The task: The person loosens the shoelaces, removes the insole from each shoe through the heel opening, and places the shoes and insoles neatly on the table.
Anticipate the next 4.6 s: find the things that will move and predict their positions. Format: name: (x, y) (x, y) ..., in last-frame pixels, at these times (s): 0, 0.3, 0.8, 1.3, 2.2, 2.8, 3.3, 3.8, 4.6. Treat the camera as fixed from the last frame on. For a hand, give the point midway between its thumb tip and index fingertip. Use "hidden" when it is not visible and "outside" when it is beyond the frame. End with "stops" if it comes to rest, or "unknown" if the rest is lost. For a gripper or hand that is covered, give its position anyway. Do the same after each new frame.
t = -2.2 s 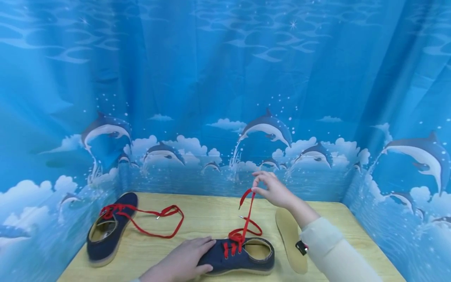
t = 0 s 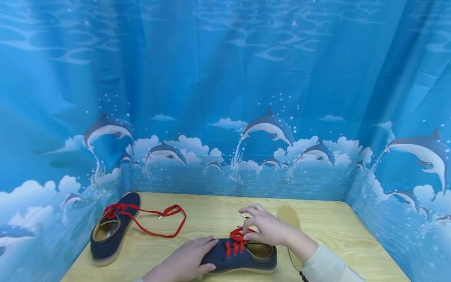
red shoelace: (238, 237) (239, 236) (244, 232) (246, 229) (251, 220) (249, 220) (250, 229) (250, 229) (243, 236)
right hand: (244, 238) (246, 237) (250, 222) (255, 202) (263, 179) (265, 183) (263, 191) (259, 205) (248, 239)

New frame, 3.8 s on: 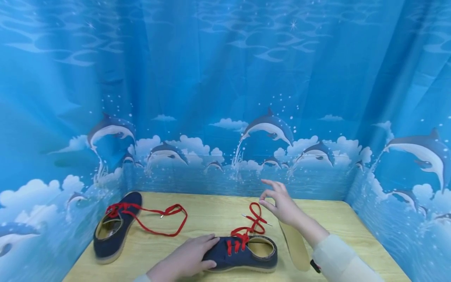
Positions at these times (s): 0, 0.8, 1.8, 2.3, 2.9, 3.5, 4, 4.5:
red shoelace: (250, 227) (243, 235) (237, 238) (239, 235) (241, 232) (239, 234) (236, 235) (238, 230)
right hand: (260, 204) (249, 238) (238, 242) (242, 233) (245, 224) (246, 234) (240, 231) (239, 222)

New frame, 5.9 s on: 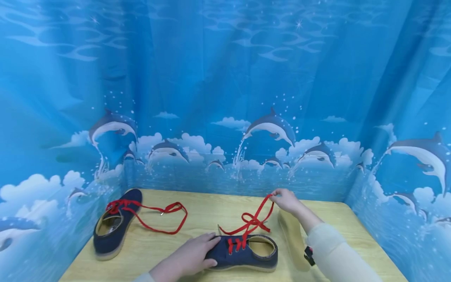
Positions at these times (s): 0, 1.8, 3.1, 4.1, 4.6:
right hand: (269, 198) (276, 181) (266, 186) (263, 213) (264, 239)

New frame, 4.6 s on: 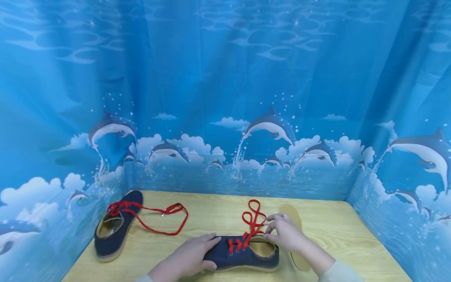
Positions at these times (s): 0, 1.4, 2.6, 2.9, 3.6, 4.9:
navy canvas shoe: (240, 253) (240, 246) stops
left hand: (221, 254) (222, 229) (235, 217) (237, 215) (231, 229) (220, 240)
right hand: (265, 239) (266, 257) (251, 259) (248, 256) (245, 248) (256, 242)

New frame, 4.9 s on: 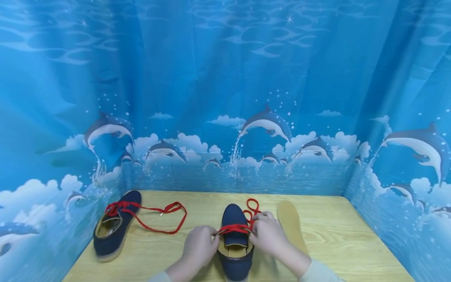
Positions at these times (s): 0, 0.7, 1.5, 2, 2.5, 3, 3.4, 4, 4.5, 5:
red shoelace: (243, 225) (236, 223) (235, 221) (238, 222) stops
left hand: (218, 238) (226, 236) (226, 225) (218, 228) (213, 230) (223, 230) (227, 222) (231, 204) (232, 210) (229, 213)
right hand: (254, 238) (246, 236) (243, 228) (251, 229) (255, 229) (247, 229) (247, 229) (249, 235) (251, 246) (254, 245)

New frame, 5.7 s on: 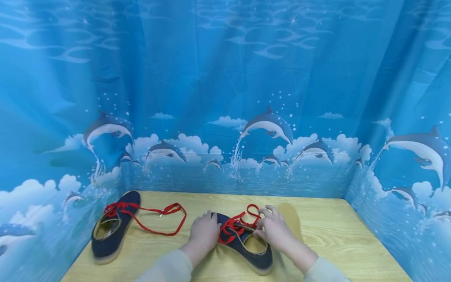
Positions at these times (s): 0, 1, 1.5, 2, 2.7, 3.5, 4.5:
right hand: (256, 236) (264, 239) (262, 232) (260, 228) (261, 229) (249, 235) (247, 233)

